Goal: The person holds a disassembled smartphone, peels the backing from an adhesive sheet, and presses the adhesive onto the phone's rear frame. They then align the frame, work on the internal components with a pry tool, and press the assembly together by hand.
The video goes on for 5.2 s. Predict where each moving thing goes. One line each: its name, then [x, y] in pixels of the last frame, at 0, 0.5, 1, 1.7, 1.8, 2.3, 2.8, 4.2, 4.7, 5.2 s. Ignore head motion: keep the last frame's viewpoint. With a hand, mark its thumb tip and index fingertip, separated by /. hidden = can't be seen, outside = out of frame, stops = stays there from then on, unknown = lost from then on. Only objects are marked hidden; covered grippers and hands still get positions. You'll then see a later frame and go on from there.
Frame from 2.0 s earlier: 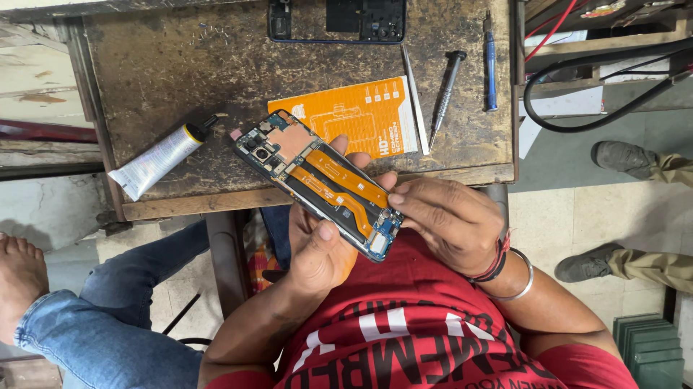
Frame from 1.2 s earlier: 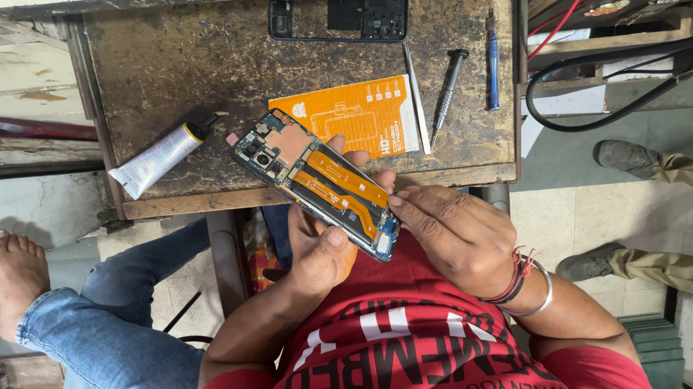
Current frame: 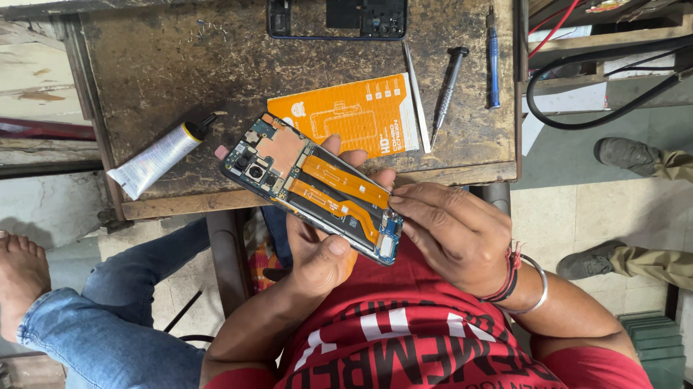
smartphone with Boltex screen film: [312, 188] [316, 193] [316, 193] [313, 189] [312, 190] [312, 200] [322, 210] [353, 208] stops
left hand: [342, 240]/[331, 145] [342, 245]/[335, 148] [345, 251]/[337, 147] [345, 244]/[335, 144] [345, 243]/[335, 146] [349, 253]/[333, 152] [354, 261]/[343, 161] [391, 249]/[344, 158] [396, 257]/[343, 165] [378, 265]/[377, 203]
right hand: [397, 218]/[394, 197] [402, 224]/[401, 204] [408, 223]/[401, 206] [414, 212]/[401, 194] [416, 218]/[400, 197] [397, 238]/[396, 202] [390, 267]/[396, 197] [360, 286]/[351, 186] [357, 280]/[355, 188] [346, 277]/[354, 184]

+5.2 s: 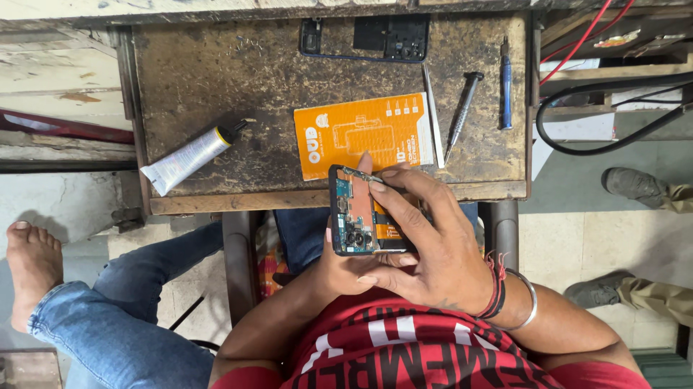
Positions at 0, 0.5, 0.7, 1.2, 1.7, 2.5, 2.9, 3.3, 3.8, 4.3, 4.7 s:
smartphone with Boltex screen film: [372, 214] [350, 195] [350, 196] [356, 212] [359, 225] stops
left hand: [391, 274]/[395, 210] [390, 235]/[334, 150] [409, 234]/[337, 149] [352, 217]/[355, 198] [357, 224]/[357, 213] [364, 225]/[372, 219] [366, 228]/[368, 221] [368, 230]/[372, 221] stops
right hand: [361, 282]/[376, 187] [380, 267]/[381, 197] [404, 223]/[401, 188] [392, 246]/[391, 226] [397, 242]/[387, 231] [399, 243]/[391, 233] [400, 247]/[392, 234] [401, 250]/[391, 237] stops

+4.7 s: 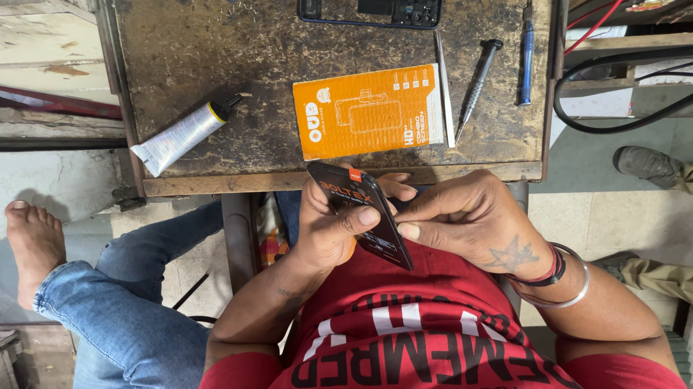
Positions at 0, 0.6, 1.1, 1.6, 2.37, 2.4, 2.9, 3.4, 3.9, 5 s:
smartphone with Boltex screen film: [363, 213] [362, 215] [362, 216] [363, 215] [365, 203] [364, 199] [380, 148] [361, 123] [350, 142] [337, 156]
left hand: [375, 213]/[380, 202] [374, 214]/[379, 205] [376, 216]/[378, 207] [376, 216]/[381, 205] [379, 195]/[374, 169] [376, 191]/[369, 157] [389, 169]/[411, 140] [371, 127]/[399, 118] [358, 145]/[384, 134] [346, 161]/[370, 143]
right hand: [409, 235]/[400, 221] [407, 236]/[399, 224] [408, 237]/[400, 225] [407, 237]/[399, 224] [421, 224]/[404, 203] [420, 225]/[403, 199] [411, 179]/[395, 168] [423, 164]/[414, 146] [551, 216]/[554, 202] [480, 243]/[523, 227]

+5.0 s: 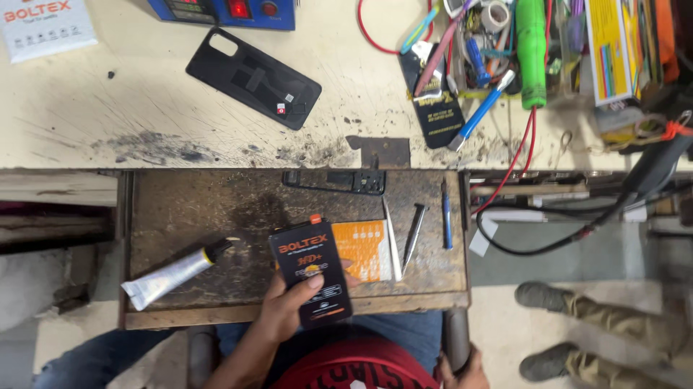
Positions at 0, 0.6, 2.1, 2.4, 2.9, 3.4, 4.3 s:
smartphone with Boltex screen film: [311, 273] [306, 258] [328, 231] [324, 230] [331, 243] [318, 258] [320, 257]
yellow rubber band: hidden hidden hidden [407, 40] [365, 215] [363, 237] [362, 246]
left hand: [319, 279]/[338, 261] [312, 257]/[331, 239] [332, 233]/[354, 218] [331, 231]/[353, 217] [336, 250]/[359, 221] [320, 262]/[353, 239] [327, 262]/[352, 240]
right hand: [434, 342]/[469, 326] [431, 333]/[457, 311] [418, 61]/[418, 59] [408, 44]/[415, 44] [369, 227]/[372, 222] [367, 240]/[373, 232] [370, 250]/[371, 243]

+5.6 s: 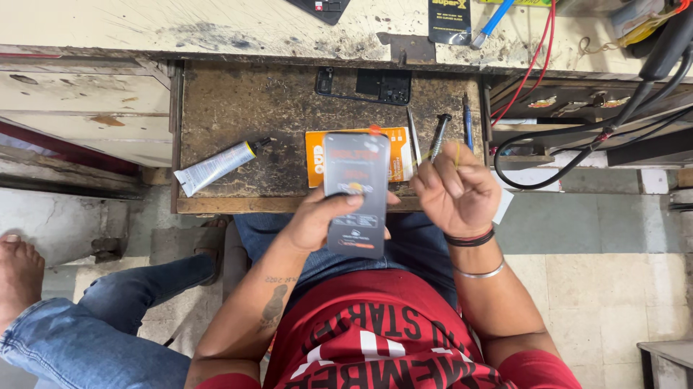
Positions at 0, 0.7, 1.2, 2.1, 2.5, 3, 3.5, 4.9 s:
smartphone with Boltex screen film: [356, 194] [387, 214] [395, 218] [386, 195] [373, 207] [368, 184] [399, 202] [293, 217]
yellow rubber band: [457, 157] [422, 200] [406, 211] [394, 184] [382, 192] [333, 161] hidden [316, 255]
left hand: [355, 198]/[379, 175] [387, 237]/[384, 206] [393, 234]/[391, 212] [386, 193]/[378, 173] [375, 204]/[365, 193] [341, 184]/[314, 147] [398, 218]/[385, 189] [296, 212]/[289, 202]
right hand: [449, 169]/[442, 154] [415, 212]/[412, 193] [403, 249]/[401, 193] [459, 194]/[429, 116] [418, 189]/[404, 157] [392, 213]/[393, 207] [394, 215]/[406, 196] [470, 184]/[464, 174]

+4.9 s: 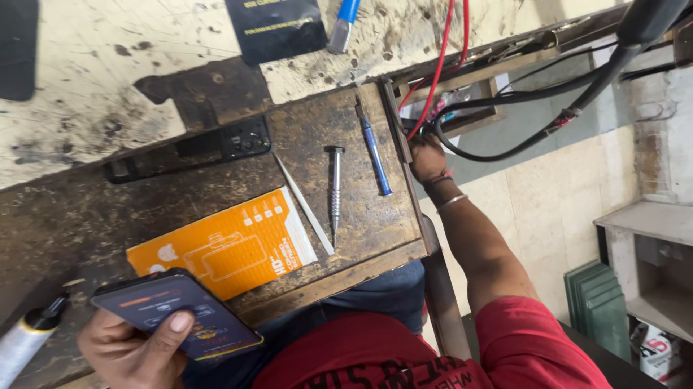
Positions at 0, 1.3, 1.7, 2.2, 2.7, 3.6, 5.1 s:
smartphone with Boltex screen film: [182, 316] [220, 301] [222, 291] [223, 269] [217, 256] [222, 249] [273, 304]
yellow rubber band: [230, 350] [247, 336] [247, 330] [247, 314] [244, 305] [246, 295] [281, 352]
bunch of yellow rubber bands: hidden hidden hidden [468, 166] [429, 100] [165, 5] [165, 5]
small wooden side drawer: [460, 108] [460, 122] stops
left hand: [183, 308]/[170, 296] [216, 294]/[211, 279] [220, 280]/[211, 263] [221, 256]/[216, 237] [207, 237]/[211, 222] [211, 231]/[216, 217] [267, 295]/[268, 275]
right hand: [406, 141]/[397, 130] [419, 94]/[426, 89] [437, 100]/[442, 98] [471, 136]/[470, 135] [462, 99]/[457, 99] outside [291, 253]/[279, 270]

